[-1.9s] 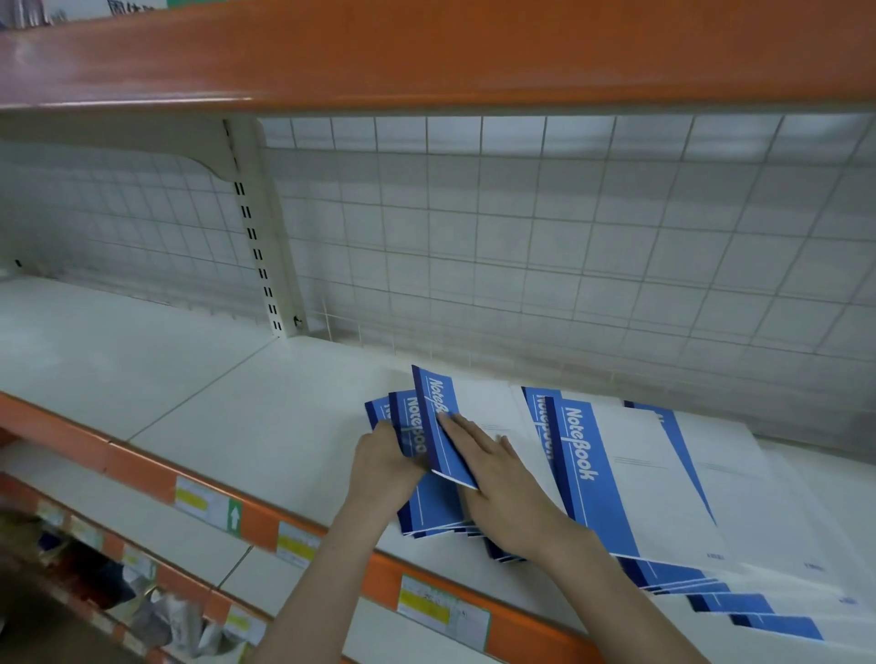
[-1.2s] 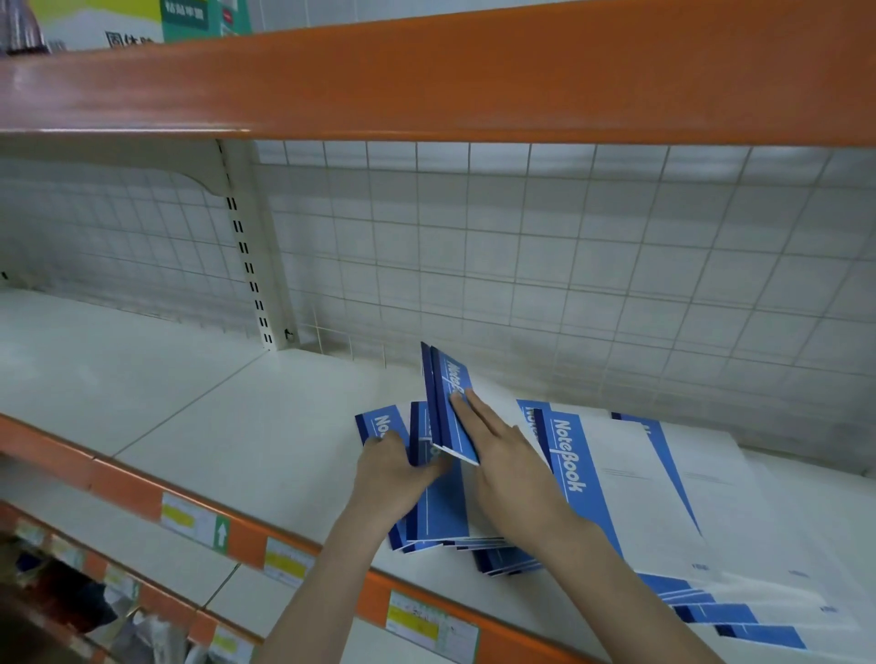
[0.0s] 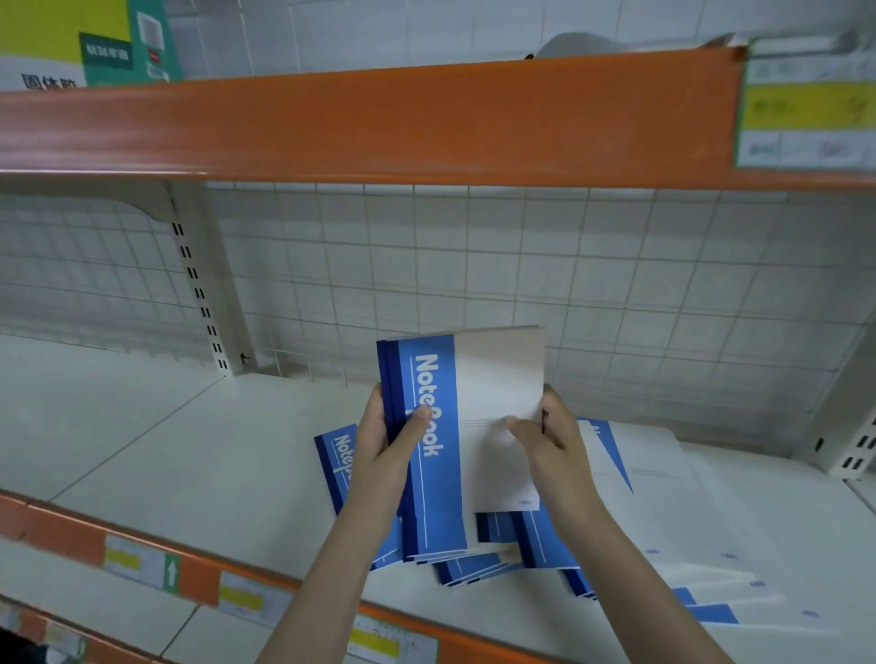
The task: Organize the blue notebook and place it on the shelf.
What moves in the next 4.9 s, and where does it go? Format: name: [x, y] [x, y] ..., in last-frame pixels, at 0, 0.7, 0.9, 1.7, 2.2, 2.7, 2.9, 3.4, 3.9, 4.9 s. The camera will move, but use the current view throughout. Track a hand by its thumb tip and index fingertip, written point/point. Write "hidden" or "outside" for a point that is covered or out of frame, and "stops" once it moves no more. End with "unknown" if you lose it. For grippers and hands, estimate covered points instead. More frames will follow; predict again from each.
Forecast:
bunch of blue and white notebooks: [463, 424] [507, 442] [556, 469] [855, 524] outside outside outside outside outside outside
left hand: [435, 408]/[427, 382] [462, 413]/[469, 410] [500, 433]/[508, 430] [803, 481]/[813, 497] outside outside outside outside outside outside
right hand: [508, 421]/[502, 406] [568, 437]/[565, 452] [624, 461]/[619, 477] outside outside outside outside outside outside outside

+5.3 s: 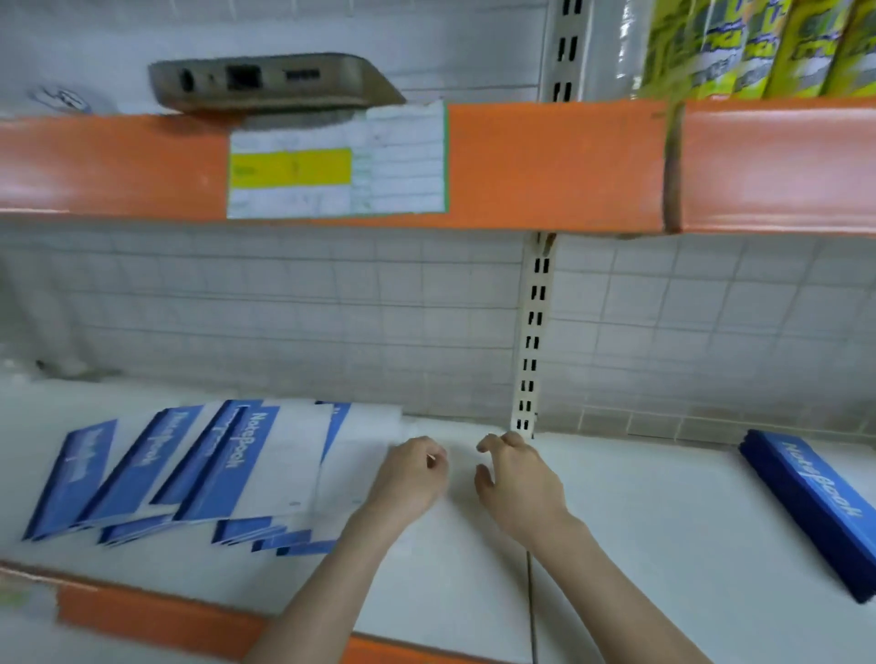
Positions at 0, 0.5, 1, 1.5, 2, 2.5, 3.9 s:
bunch of blue and white notebooks: [263, 460] [263, 460] [263, 460] [255, 459] [222, 447] [232, 419] [333, 432]
left hand: [437, 450]/[447, 456] [292, 443]/[307, 444] [249, 462]/[218, 443] [185, 454]/[206, 422] [191, 449]/[208, 438] [196, 416]/[202, 395] [264, 442]/[265, 420]
right hand: [483, 456]/[481, 434] [336, 452]/[340, 433] [263, 463]/[289, 444] [169, 507]/[226, 438] [146, 444]/[190, 418] [203, 460]/[199, 383] [320, 469]/[309, 412]

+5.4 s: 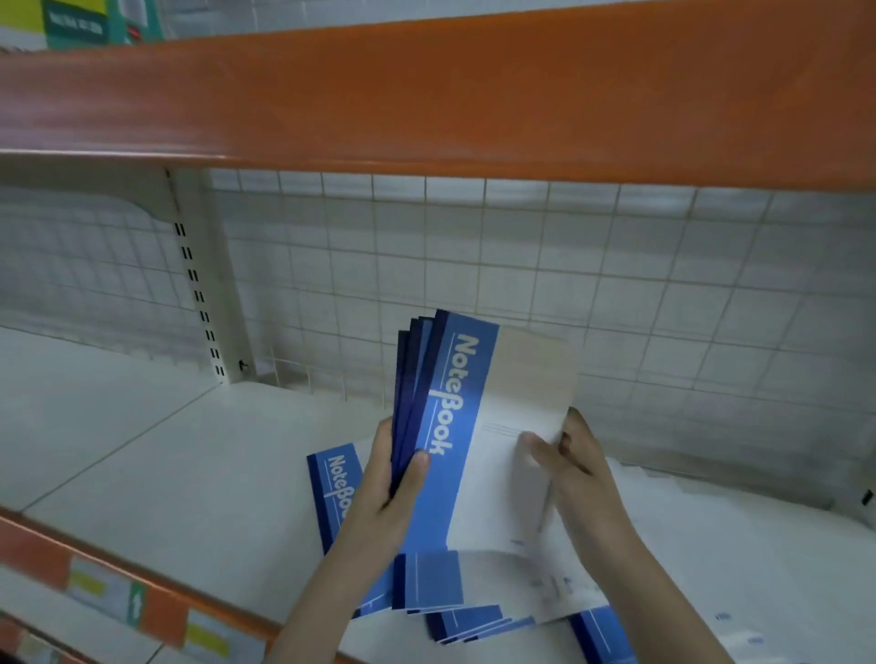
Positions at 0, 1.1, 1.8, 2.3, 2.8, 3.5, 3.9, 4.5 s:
bunch of blue and white notebooks: [482, 438] [718, 552] outside outside outside outside outside outside
left hand: [433, 451]/[428, 410] [608, 478]/[624, 494] outside outside outside outside outside outside
right hand: [522, 438]/[524, 417] [768, 529]/[748, 537] outside outside outside outside outside outside

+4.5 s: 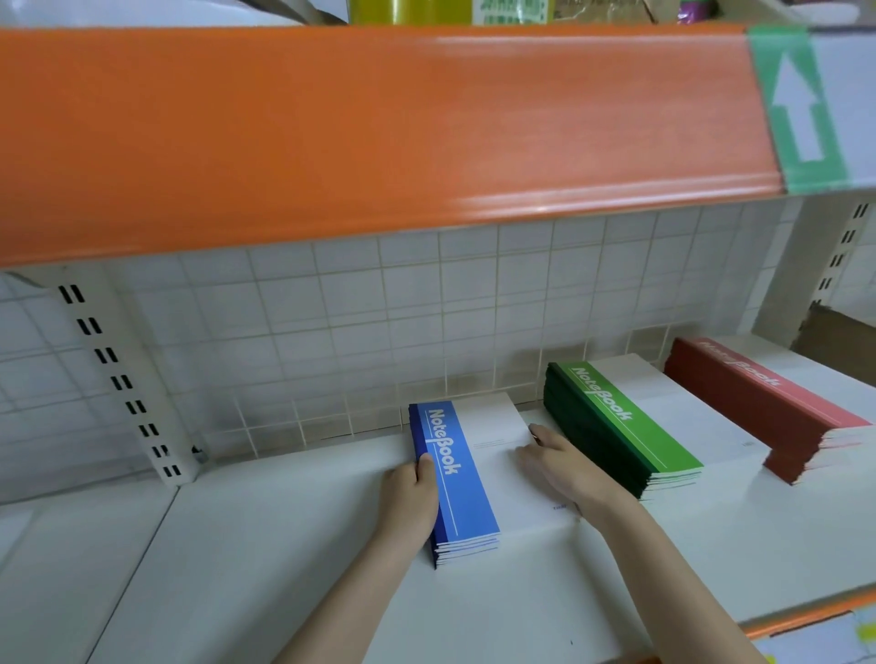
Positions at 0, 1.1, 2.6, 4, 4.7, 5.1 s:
left hand: [423, 454]/[424, 488] [280, 484]/[266, 456] outside outside outside outside
right hand: [517, 446]/[517, 433] [335, 477]/[349, 419] outside outside outside outside

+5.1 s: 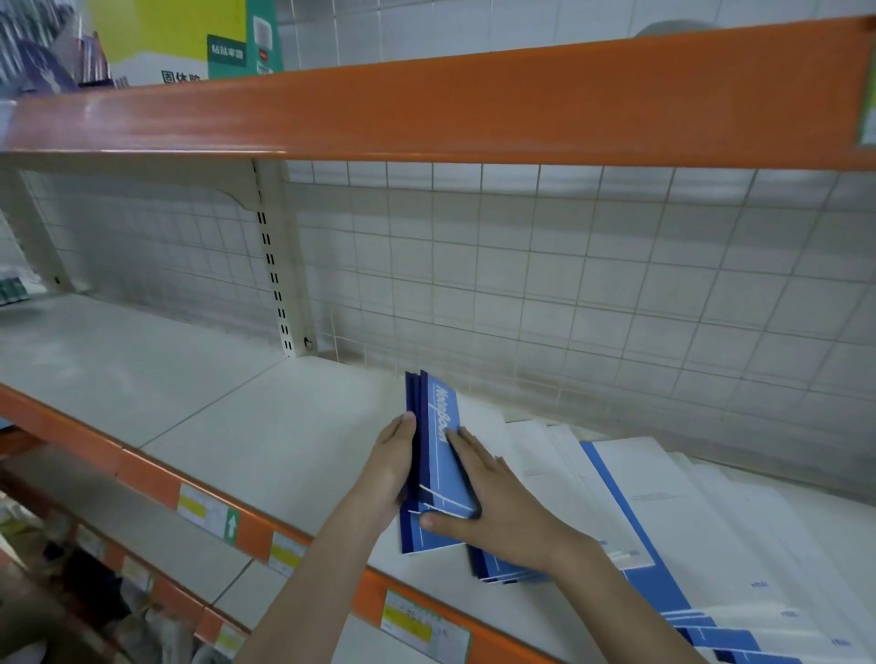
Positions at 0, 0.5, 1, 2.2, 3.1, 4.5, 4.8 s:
bunch of blue and white notebooks: [457, 446] [473, 456] [476, 449] [568, 432] outside outside outside
left hand: [414, 415]/[437, 421] [421, 417]/[399, 441] [446, 433]/[434, 406] [563, 423]/[556, 416] outside outside outside
right hand: [417, 521]/[446, 423] [466, 495]/[452, 437] [507, 445]/[534, 409] [645, 453]/[623, 439] outside outside outside

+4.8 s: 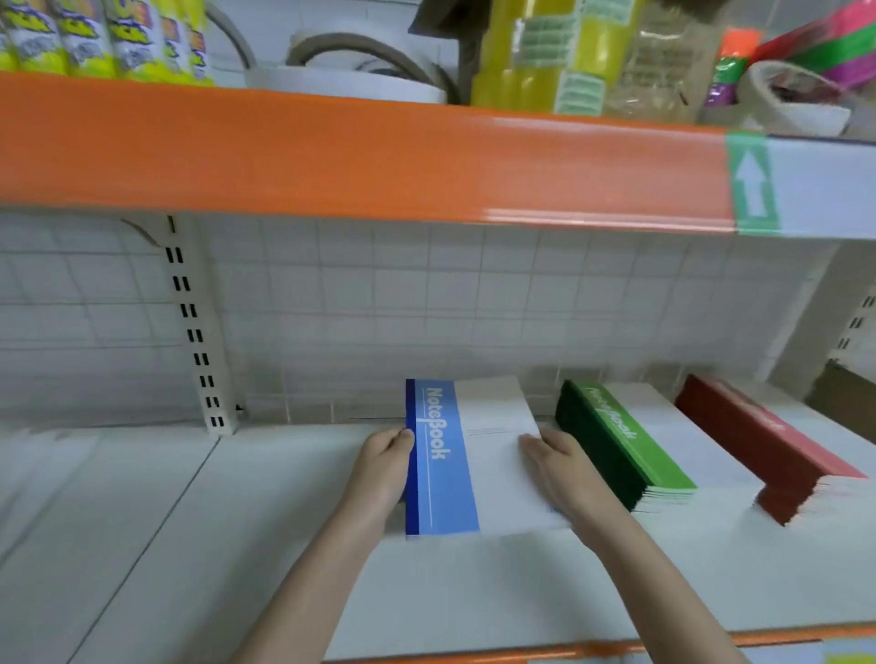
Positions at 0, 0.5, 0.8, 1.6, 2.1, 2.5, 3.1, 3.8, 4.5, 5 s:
bunch of blue and white notebooks: [479, 455] [479, 448] [473, 461] [481, 463] [482, 461] [484, 456] [493, 438] [493, 438] hidden hidden
left hand: [407, 431]/[423, 452] [436, 422]/[441, 441] [437, 428]/[430, 453] [446, 425]/[448, 423] [439, 422]/[459, 439] [433, 416]/[448, 430] [327, 449]/[336, 434] outside outside outside
right hand: [525, 437]/[519, 450] [535, 429]/[530, 437] [534, 438]/[541, 445] [526, 429]/[525, 415] [519, 438]/[528, 409] [536, 422]/[536, 409] [394, 442]/[387, 410] [29, 520]/[49, 474] outside outside

